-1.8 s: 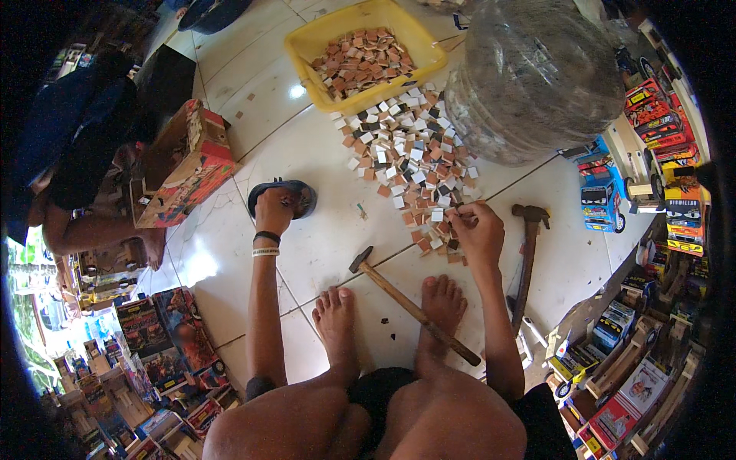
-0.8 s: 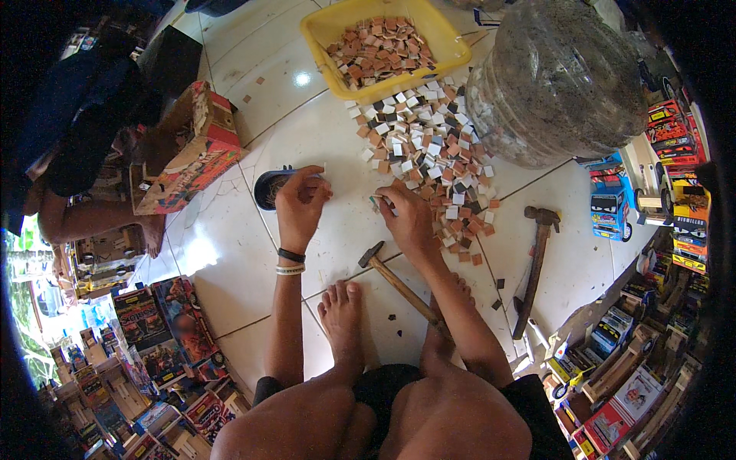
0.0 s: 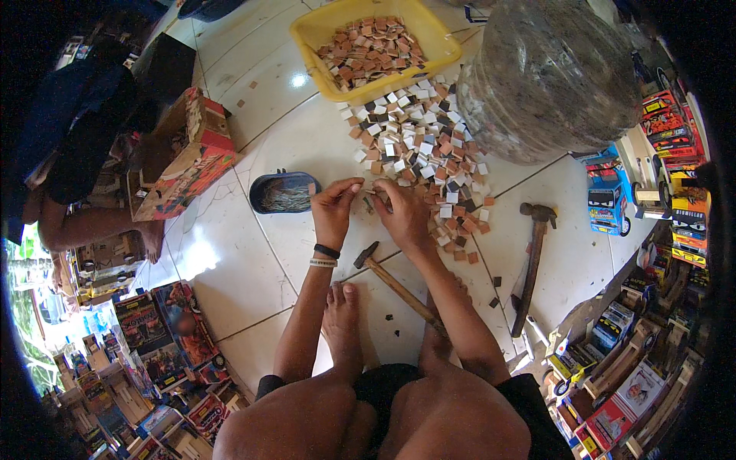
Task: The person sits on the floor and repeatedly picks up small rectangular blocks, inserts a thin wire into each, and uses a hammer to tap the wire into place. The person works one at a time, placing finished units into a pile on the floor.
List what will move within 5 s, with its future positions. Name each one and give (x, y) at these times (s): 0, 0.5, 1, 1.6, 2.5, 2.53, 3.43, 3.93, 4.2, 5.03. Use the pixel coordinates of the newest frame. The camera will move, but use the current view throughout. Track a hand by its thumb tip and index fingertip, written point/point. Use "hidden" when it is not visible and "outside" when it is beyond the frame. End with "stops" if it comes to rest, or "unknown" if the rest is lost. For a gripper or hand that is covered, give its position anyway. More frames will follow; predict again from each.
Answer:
small hammer with light wooden handle: (414, 304) (414, 304) (414, 304) (414, 304) (414, 304) (414, 304) (405, 227) (409, 223) (406, 224) (424, 272)
small square brown-and-white block: (368, 192) (368, 190) (368, 191) (369, 192) (368, 197) (368, 197) (364, 198) (366, 198) (366, 199) (344, 80)
left hand: (357, 186)/(360, 180) (358, 183)/(360, 180) (359, 184)/(360, 180) (361, 193)/(367, 184) (358, 195)/(364, 188) (358, 195)/(363, 188) (358, 193)/(360, 189) (358, 196)/(361, 191) (361, 195)/(362, 190) (338, 101)/(335, 93)
right hand: (373, 198)/(378, 185) (372, 197)/(377, 184) (372, 199)/(377, 185) (377, 199)/(379, 182) (374, 198)/(379, 177) (375, 200)/(382, 180) (421, 257)/(412, 215) (423, 252)/(410, 213) (421, 251)/(412, 213) (427, 291)/(425, 256)

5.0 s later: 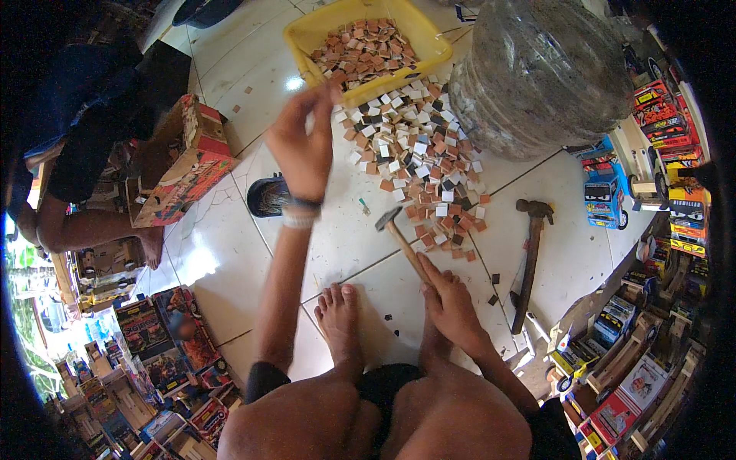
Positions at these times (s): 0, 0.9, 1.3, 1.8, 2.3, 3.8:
small hammer with light wooden handle: (422, 271) (424, 292) (424, 292) (424, 292) (424, 292) (415, 285)
small square brown-and-white block: hidden (466, 230) (411, 209) (367, 198) stops
thin wire nail: hidden hidden (281, 176) (354, 187) (362, 191) (366, 196)
left hand: (331, 103)/(328, 96) (291, 192)/(291, 186) (283, 182)/(282, 178) (347, 186)/(348, 182) (349, 183)/(353, 181) (356, 199)/(360, 193)
right hand: (426, 290)/(422, 255) (466, 231)/(469, 221) (412, 215)/(413, 204) (372, 201)/(375, 193) (372, 200)/(374, 193) (405, 275)/(415, 264)

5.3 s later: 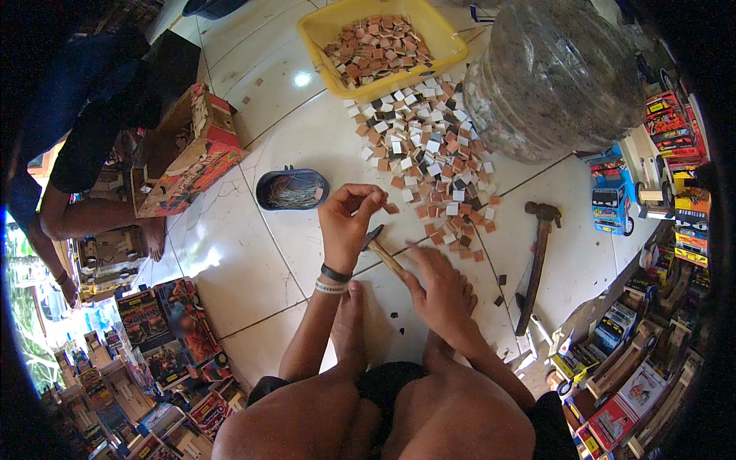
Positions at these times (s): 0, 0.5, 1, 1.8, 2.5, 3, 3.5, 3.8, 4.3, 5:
small hammer with light wooden handle: (409, 283) (389, 255) (389, 255) (432, 277) (408, 212) (415, 218) (406, 269) (388, 256) (388, 256) (425, 287)
small square brown-and-white block: (391, 208) (392, 236) (395, 232) (371, 187) (370, 188) (370, 187) (398, 227) (399, 238) (401, 237) (368, 182)
thin wire nail: (384, 202) (387, 229) (390, 227) (368, 182) (367, 183) (369, 181) (393, 218) (395, 231) (397, 231) (366, 177)
left hand: (376, 195)/(375, 193) (387, 223)/(381, 223) (390, 222)/(384, 220) (361, 178)/(363, 176) (360, 180)/(362, 178) (362, 179)/(364, 176) (386, 208)/(384, 207) (392, 226)/(387, 223) (396, 222)/(389, 222) (361, 178)/(363, 176)
right hand: (411, 270)/(414, 238) (403, 236)/(395, 254) (402, 236)/(392, 251) (433, 287)/(440, 267) (429, 266)/(423, 219) (428, 266)/(427, 220) (412, 264)/(415, 239) (398, 248)/(399, 260) (397, 250)/(393, 255) (452, 323)/(461, 314)

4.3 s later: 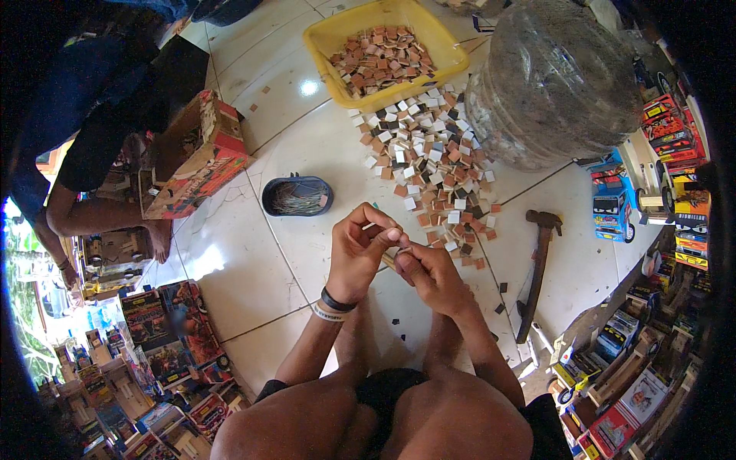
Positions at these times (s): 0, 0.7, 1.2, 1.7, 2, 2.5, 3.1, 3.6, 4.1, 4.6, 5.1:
small hammer with light wooden handle: (389, 262) (426, 295) (418, 246) (411, 234) (420, 238) (436, 250) (433, 307) (434, 309) (462, 294) (514, 306) (504, 302)
small square brown-and-white block: (403, 244) (372, 190) (366, 192) (366, 193) (369, 192) (372, 185) (337, 83) hidden hidden hidden hidden
thin wire nail: (399, 238) (370, 185) (369, 186) (368, 188) (367, 188) (368, 181) hidden hidden hidden hidden hidden
left hand: (398, 229)/(391, 229) (365, 186)/(367, 184) (363, 188)/(364, 188) (362, 188)/(362, 187) (364, 190)/(363, 190) (365, 180)/(366, 179) (344, 88)/(334, 69) (244, 255)/(250, 223) (236, 285)/(237, 271) (322, 188)/(321, 185) (326, 191)/(327, 184)
right hand: (399, 257)/(395, 261) (453, 330)/(462, 321) (456, 302)/(447, 265) (452, 298)/(445, 262) (454, 300)/(448, 263) (457, 308)/(459, 273) (450, 351)/(454, 316) (447, 354)/(455, 319) (475, 346)/(476, 323) (515, 346)/(524, 331) (507, 297)/(515, 282)

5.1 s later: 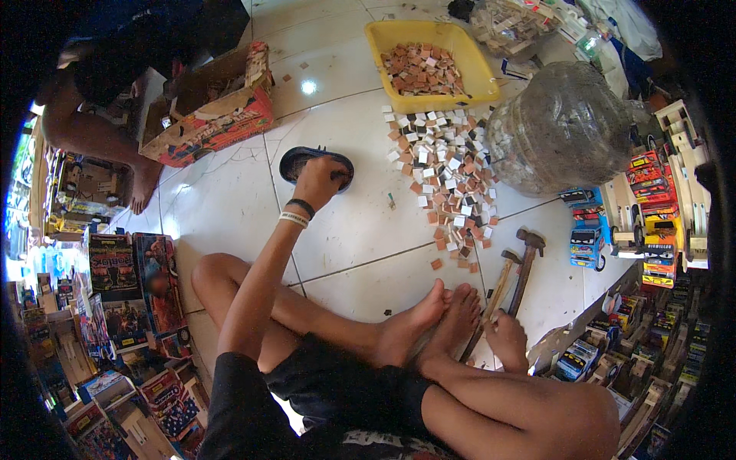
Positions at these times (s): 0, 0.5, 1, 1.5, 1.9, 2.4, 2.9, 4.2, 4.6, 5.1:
small hammer with light wooden handle: (493, 304) (495, 300) (495, 300) (495, 300) (495, 300) (495, 300) (495, 300) (495, 300) (498, 302) (454, 268)
small square brown-and-white block: (436, 264) (436, 264) (432, 267) (423, 261) (400, 209) (396, 208) (399, 208) stops
thin wire nail: hidden (325, 160) (317, 153) (335, 166) (376, 198) (375, 209) (395, 202) (402, 203) stops
left hand: (340, 175)/(343, 168) (322, 160)/(324, 158) (312, 156)/(314, 150) (330, 167)/(332, 163) (371, 199)/(370, 196) (364, 214)/(372, 209) (390, 198)/(391, 196) (394, 208)/(400, 199) stops
right hand: (494, 302)/(500, 290) (445, 268)/(445, 251) (432, 274)/(433, 265) (422, 262)/(425, 254) (401, 215)/(404, 207) (401, 214)/(402, 207) (399, 212)/(403, 207) (479, 252)/(491, 238) (489, 305)/(497, 303) (464, 307)/(468, 285)

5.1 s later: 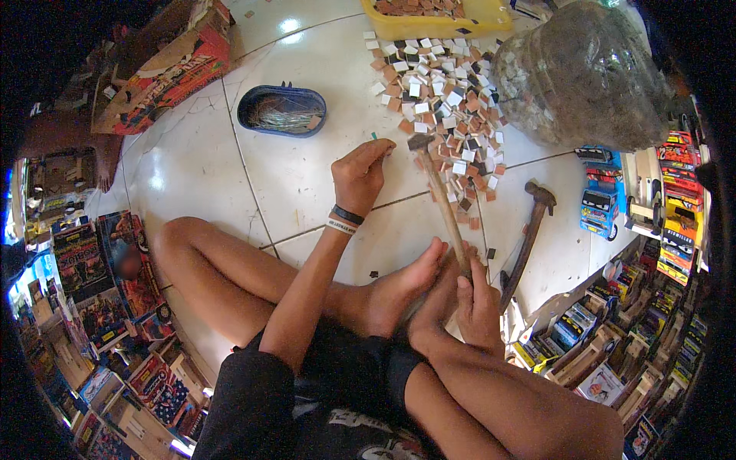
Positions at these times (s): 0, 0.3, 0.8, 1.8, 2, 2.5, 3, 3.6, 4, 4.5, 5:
small hammer with light wooden handle: (453, 230) (442, 225) (448, 216) (505, 253) (510, 258) (510, 251) stops
small square brown-and-white block: (389, 151) (387, 153) (389, 152) outside hidden hidden hidden hidden hidden hidden hidden
small square brown-and-white block: hidden hidden hidden hidden hidden hidden (476, 226) (459, 220) (441, 220) (434, 220) (422, 220)
thin wire nail: hidden hidden hidden hidden hidden hidden hidden hidden (293, 153) (280, 153) (312, 142)
left hand: (378, 153)/(390, 144) (377, 152)/(387, 143) (380, 156)/(388, 145) (405, 7)/outside outside (280, 101)/(282, 78) (318, 151)/(306, 130) (293, 150)/(282, 141) (286, 152)/(286, 146) (273, 153)/(275, 148) (308, 145)/(308, 139)
right hand: (463, 276)/(468, 247) (455, 268)/(463, 238) (455, 268)/(463, 245) (495, 276)/(486, 276) (495, 278)/(490, 277) (499, 262)/(516, 244) (470, 228)/(477, 223) (457, 226)/(466, 219) (443, 225)/(448, 218) (442, 223)/(443, 218) (428, 223)/(429, 217)

